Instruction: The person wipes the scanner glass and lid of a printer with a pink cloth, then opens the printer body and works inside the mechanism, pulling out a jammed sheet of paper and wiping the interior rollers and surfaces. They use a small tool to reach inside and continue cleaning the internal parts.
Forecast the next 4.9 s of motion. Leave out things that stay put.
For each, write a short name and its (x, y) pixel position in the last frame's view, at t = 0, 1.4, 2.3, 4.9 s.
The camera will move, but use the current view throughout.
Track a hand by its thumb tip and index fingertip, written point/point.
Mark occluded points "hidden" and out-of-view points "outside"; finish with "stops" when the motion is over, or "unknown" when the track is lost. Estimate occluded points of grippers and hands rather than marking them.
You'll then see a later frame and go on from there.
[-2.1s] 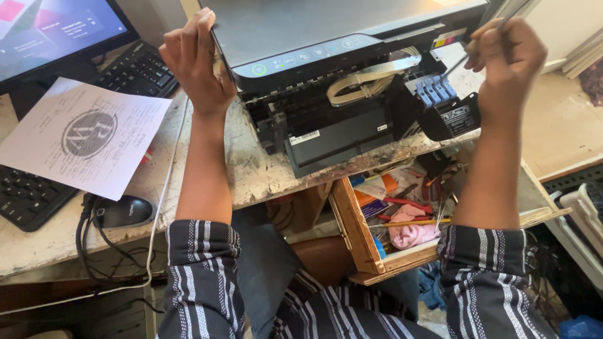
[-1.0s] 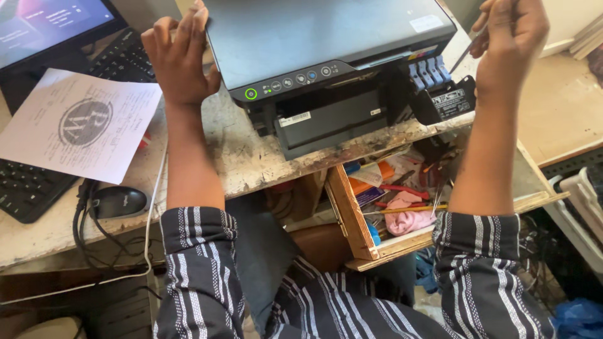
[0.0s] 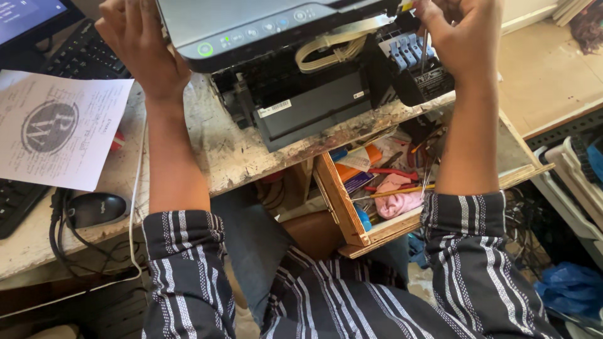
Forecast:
grey printer scanner unit with control panel: (278, 17) outside outside outside
long metal screwdriver: (425, 42) (417, 1) stops
printed paper sheet with round logo: (51, 127) (51, 127) (35, 129) outside
left hand: (185, 27)/outside (189, 22)/outside (139, 43)/(111, 25) outside
right hand: (425, 5)/(421, 9) outside (267, 236)/(286, 218) (269, 218)/(286, 200)

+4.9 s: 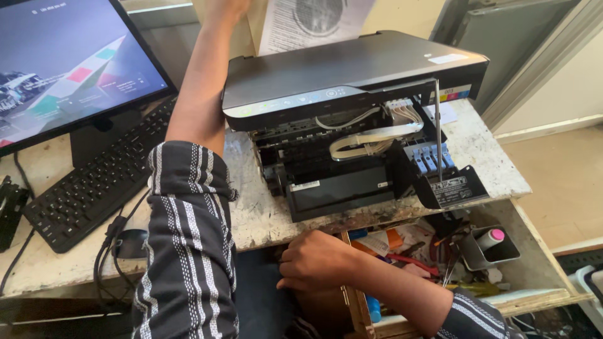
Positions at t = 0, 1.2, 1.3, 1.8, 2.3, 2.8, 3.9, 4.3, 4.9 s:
printed paper sheet with round logo: (316, 15) (303, 23) (306, 21) (301, 35) (302, 38) hidden hidden hidden hidden
left hand: (279, 11)/outside (269, 17)/(261, 21) (274, 29)/(266, 32) (279, 30)/(268, 33) (208, 23)/(210, 33) (233, 111)/(223, 104) (239, 110)/(233, 108) (227, 110)/(225, 113) (305, 209)/(280, 206)
right hand: (281, 289)/(300, 274) (283, 286)/(301, 272) (282, 286)/(301, 272) (284, 287)/(299, 273) (291, 267)/(292, 260) (320, 120)/(322, 99) (334, 205)/(341, 204) (326, 236)/(340, 232) (375, 212)/(392, 200)

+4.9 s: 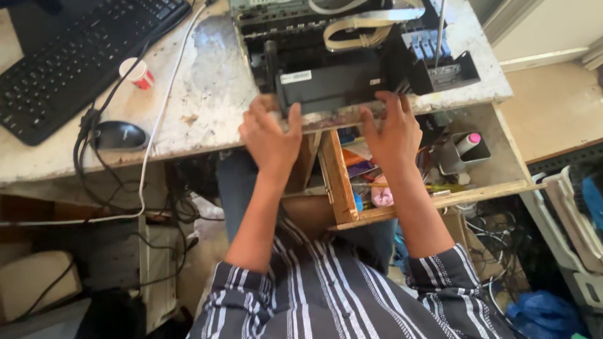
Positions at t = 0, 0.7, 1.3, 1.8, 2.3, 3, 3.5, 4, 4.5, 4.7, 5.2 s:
black plastic printer output tray: (332, 89) (332, 90) (330, 88) (331, 92) (334, 91) (325, 105) (32, 90) (44, 88) (38, 92) stops
left hand: (295, 104)/(269, 99) (300, 87)/(272, 88) (302, 88)/(274, 86) (294, 93)/(275, 94) (293, 94)/(275, 92) (279, 117)/(265, 110) (5, 131)/outside outside outside (211, 6)/(206, 13) (218, 7)/(224, 26)
right hand: (364, 110)/(383, 98) (380, 86)/(374, 97) (366, 83)/(373, 99) (370, 81)/(375, 102) (377, 80)/(375, 96) (368, 88)/(370, 100) (295, 157)/(303, 160) (300, 159)/(304, 156) (318, 122)/(338, 122) (317, 129)/(339, 127) (326, 115)/(344, 117)

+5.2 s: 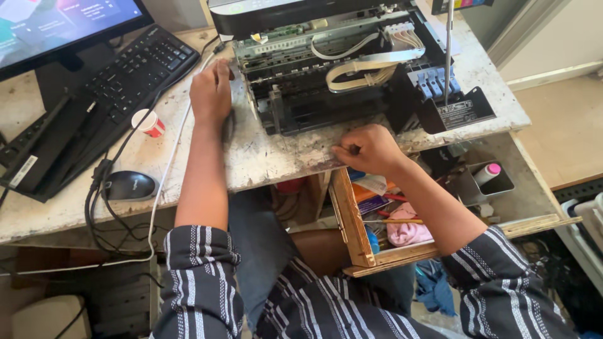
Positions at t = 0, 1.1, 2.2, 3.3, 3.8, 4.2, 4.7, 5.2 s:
left hand: (225, 56)/(231, 71) (223, 53)/(230, 73) (221, 52)/(227, 67) (222, 52)/(227, 64) (215, 49)/(219, 58) (215, 50)/(217, 62) (214, 51)/(218, 58) (215, 53)/(219, 63)

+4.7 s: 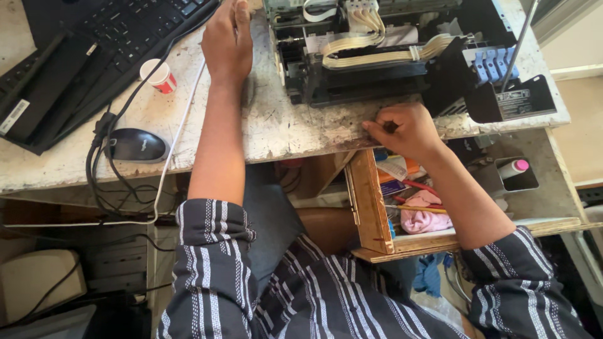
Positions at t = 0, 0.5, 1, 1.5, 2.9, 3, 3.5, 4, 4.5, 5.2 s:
right hand: (366, 126)/(383, 130) (366, 127)/(385, 132) (365, 126)/(385, 131) (365, 126)/(384, 132) (363, 127)/(382, 132) (363, 127)/(382, 132) (369, 110)/(382, 109) (355, 87)/(362, 46) (365, 83)/(364, 49) (369, 91)/(370, 48)

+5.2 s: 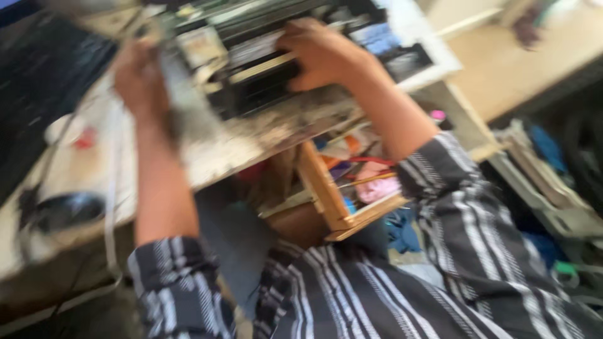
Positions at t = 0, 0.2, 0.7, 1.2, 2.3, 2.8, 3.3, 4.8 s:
left hand: (140, 36)/(149, 46) (140, 47)/(152, 62) (140, 49)/(149, 61) (142, 67)/(155, 72) (147, 47)/(151, 58) (147, 41)/(151, 59) (140, 45)/(146, 57) (224, 86)/(219, 109)
right hand: (289, 89)/(277, 50) (288, 93)/(281, 51) (292, 86)/(277, 51) (303, 70)/(292, 49) unknown

